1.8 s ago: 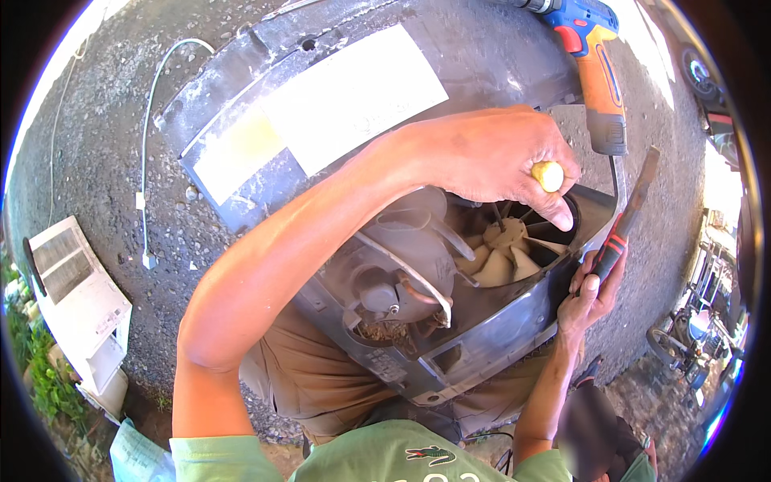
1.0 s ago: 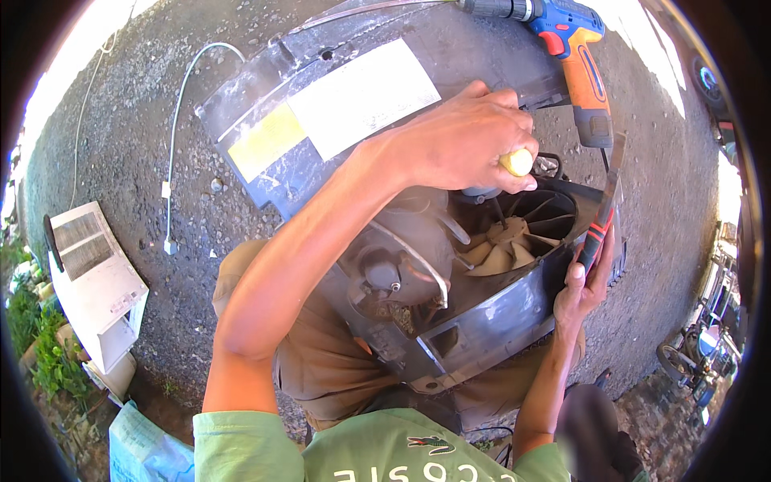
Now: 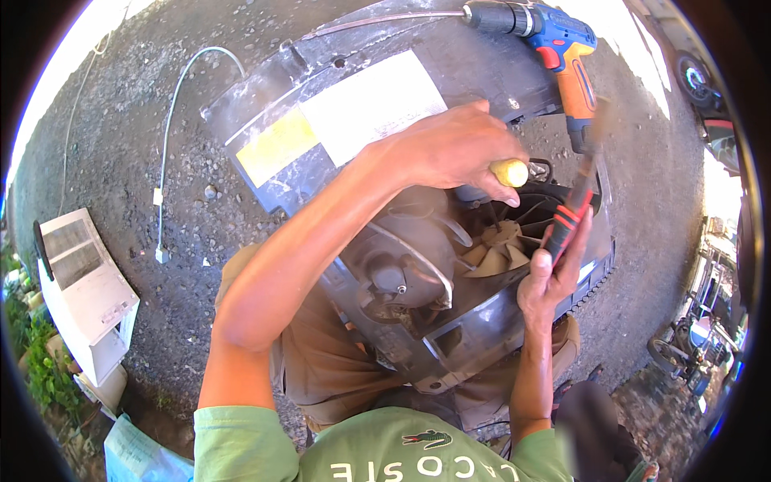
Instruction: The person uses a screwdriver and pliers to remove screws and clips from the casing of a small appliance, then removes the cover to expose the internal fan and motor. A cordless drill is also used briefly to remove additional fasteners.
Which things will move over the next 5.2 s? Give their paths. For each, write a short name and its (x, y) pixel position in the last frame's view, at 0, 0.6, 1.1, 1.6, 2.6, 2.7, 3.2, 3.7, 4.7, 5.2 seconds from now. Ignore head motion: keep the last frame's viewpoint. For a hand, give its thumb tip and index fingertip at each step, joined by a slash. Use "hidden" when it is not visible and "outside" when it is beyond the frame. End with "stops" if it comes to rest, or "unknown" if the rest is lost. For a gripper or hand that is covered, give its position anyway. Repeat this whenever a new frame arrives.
yellow-handled screwdriver: (510, 174) (521, 171) (508, 176) (515, 178) (507, 181) (508, 176) (501, 172) (492, 169) (370, 274) (327, 310)
red and black pliers: (575, 202) (585, 194) (559, 192) (586, 205) (571, 225) (586, 257) (601, 258) (601, 236) (545, 297) hidden
left hand: (510, 210)/(502, 177) (522, 201)/(511, 166) (511, 206)/(504, 179) (508, 199)/(516, 173) (503, 207)/(509, 186) (498, 200)/(506, 181) (489, 204)/(501, 178) (490, 197)/(493, 177) (230, 239)/(234, 245) (201, 245)/(189, 222)
right hand: (540, 247)/(588, 206) (552, 241)/(589, 204) (531, 241)/(576, 195) (549, 253)/(600, 206) (536, 266)/(592, 215) (521, 257)/(581, 205) (519, 255)/(580, 200) (560, 280)/(614, 245) (538, 307)/(546, 303) (571, 142)/(600, 110)

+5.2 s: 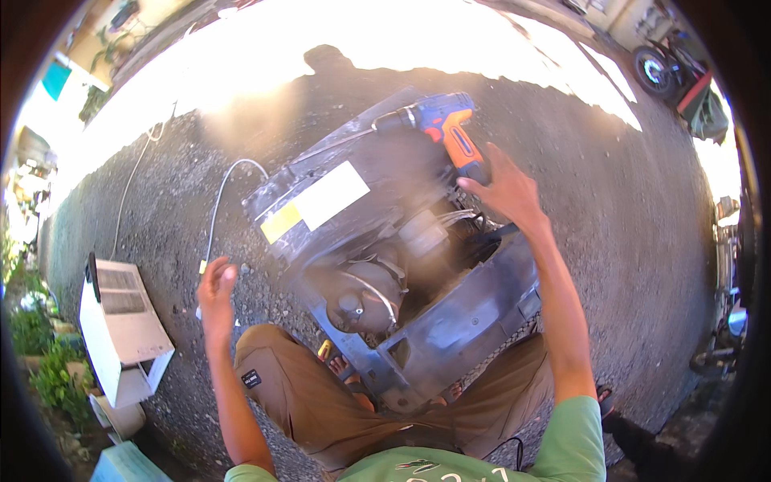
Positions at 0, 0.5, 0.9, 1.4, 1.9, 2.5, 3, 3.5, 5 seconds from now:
blue and orange cordless drill: (447, 123) (572, 191) (568, 303) hidden hidden hidden hidden hidden (563, 299)
dark gray appliance cover with labels: (379, 211) (379, 211) (383, 219) (391, 208) (393, 217) (401, 224) (398, 228) (404, 225) (384, 233)
left hand: (236, 274)/(230, 264) (317, 297)/(309, 294) (312, 272)/(315, 274) (316, 271)/(317, 271) (314, 274)/(314, 272) (307, 285)/(300, 288) (327, 155)/(310, 154) (321, 165)/(308, 171) (346, 250)/(314, 242)
right hand: (472, 184)/(497, 151) (568, 226)/(572, 228) (571, 297)/(576, 301) (507, 192)/(512, 204) (515, 205)/(518, 220) (477, 172)/(493, 184) (468, 174)/(493, 197) (465, 176)/(488, 200) (413, 257)/(443, 230)

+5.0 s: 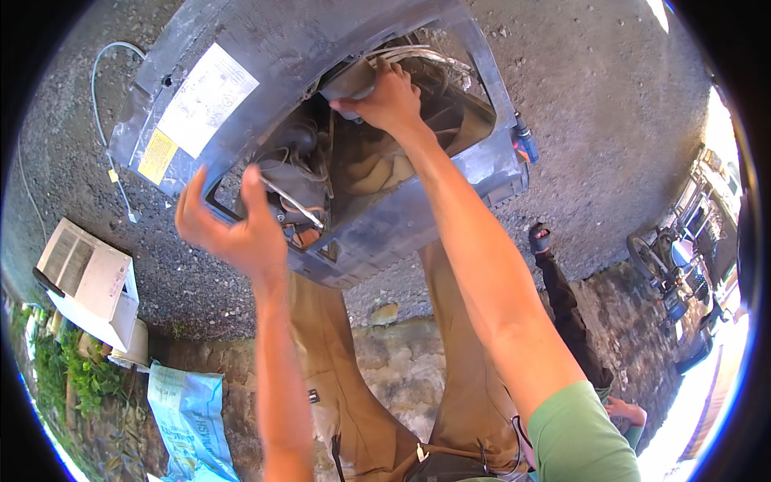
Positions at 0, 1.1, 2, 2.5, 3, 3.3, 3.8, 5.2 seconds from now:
dark gray appliance cover with labels: (295, 78) (293, 87) (288, 98) (279, 94) (302, 87) (245, 126) (142, 355) (207, 288)
left hand: (241, 169)/(199, 174) (207, 191)/(220, 200) (196, 191)/(207, 191) (188, 206)/(203, 211) (208, 209)/(215, 220) (144, 370)/(163, 370) (183, 429)/(173, 427) (269, 280)/(264, 273)
right hand: (338, 107)/(380, 63) (420, 23)/(401, 46) (391, 31)/(393, 38) (405, 36)/(401, 33) (475, 56)/(494, 50) (654, 163)/(662, 103) (175, 440)/(146, 419) (396, 249)/(401, 247)

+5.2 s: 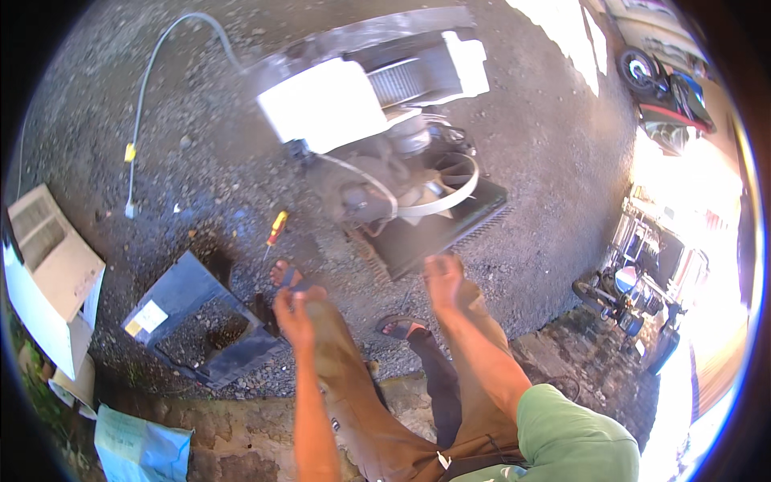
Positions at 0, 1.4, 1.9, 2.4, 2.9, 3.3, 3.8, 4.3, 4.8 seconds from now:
blue and orange cordless drill: (497, 201) (497, 201) (497, 201) (497, 201) (496, 208) (590, 227) (598, 182) (560, 152) (553, 139)
air conditioner body with fan and motor: (407, 139) (421, 97) stops
left hand: (294, 296)/(284, 292) (430, 240)/(429, 239) (380, 271)/(374, 270) (273, 256)/(260, 251) (278, 245)/(270, 233) (392, 257)/(375, 249) (457, 113)/(472, 114) (432, 127)/(447, 124) (425, 128)/(438, 123)
right hand: (427, 258)/(427, 259) (515, 109)/(502, 109) (505, 215)/(503, 206) (483, 228)/(482, 229) (487, 209)/(484, 211) (567, 243)/(562, 237) (551, 213)/(549, 205) (515, 195)/(517, 189) (517, 182)/(518, 152)

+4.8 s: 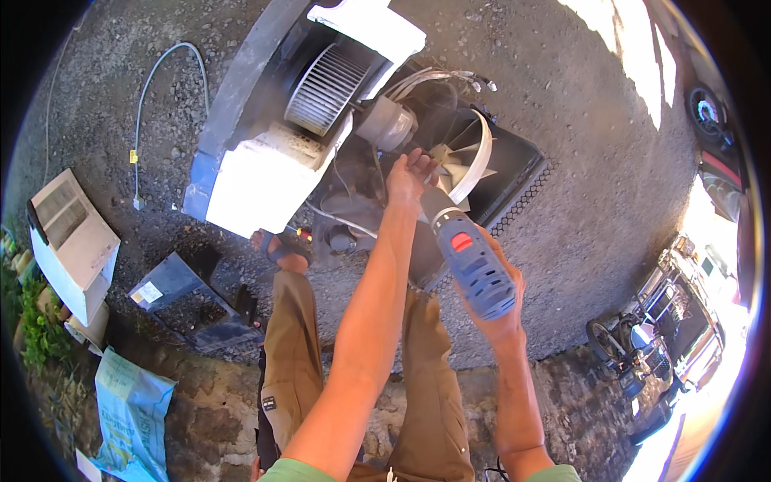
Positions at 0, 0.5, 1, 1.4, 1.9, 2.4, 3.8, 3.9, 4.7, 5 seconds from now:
blue and orange cordless drill: (473, 265) (472, 254) (474, 258) (505, 279) (553, 262) (571, 266) (507, 216) (507, 216) (511, 215) (519, 223)
left hand: (401, 157)/(418, 152) (395, 159)/(407, 149) (391, 152)/(404, 147) (404, 150)/(410, 146) (415, 144)/(411, 143) (416, 150)/(422, 140) (415, 138)/(423, 128) (415, 138)/(423, 129) (408, 130)/(419, 125) (408, 129)/(419, 124)
right hand: (462, 269)/(476, 230) (469, 270)/(483, 216) (468, 280)/(484, 218) (493, 287)/(508, 244) (523, 280)/(525, 266) (539, 275)/(540, 263) (501, 233)/(506, 192) (500, 234)/(506, 194) (508, 236)/(509, 189) (515, 237)/(517, 197)

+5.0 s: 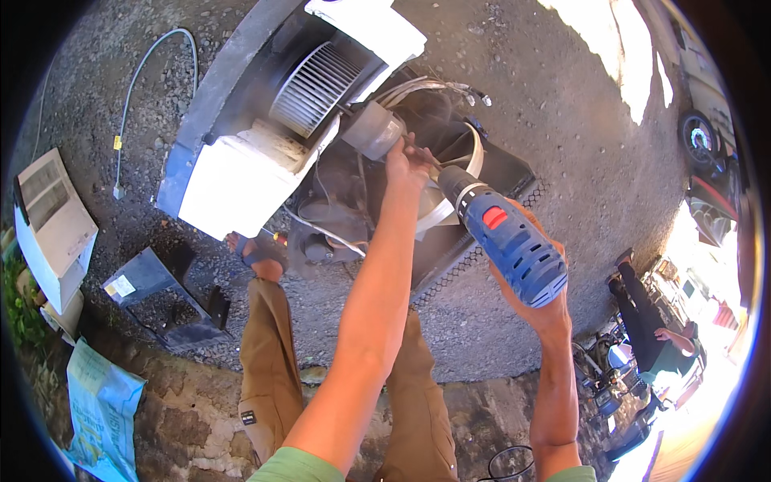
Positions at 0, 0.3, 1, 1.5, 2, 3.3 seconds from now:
blue and orange cordless drill: (511, 245) (527, 264) (502, 290) (459, 264) stops
left hand: (397, 137)/(409, 134) (396, 136)/(406, 134) (406, 100)/(404, 123) (393, 151)/(396, 130) (375, 160)/(384, 135) (179, 308)/(181, 313)
right hand: (502, 258)/(507, 216) (502, 275)/(509, 248) (499, 286)/(494, 284) (445, 267)/(440, 266) (437, 277)/(435, 277) (287, 285)/(296, 276)

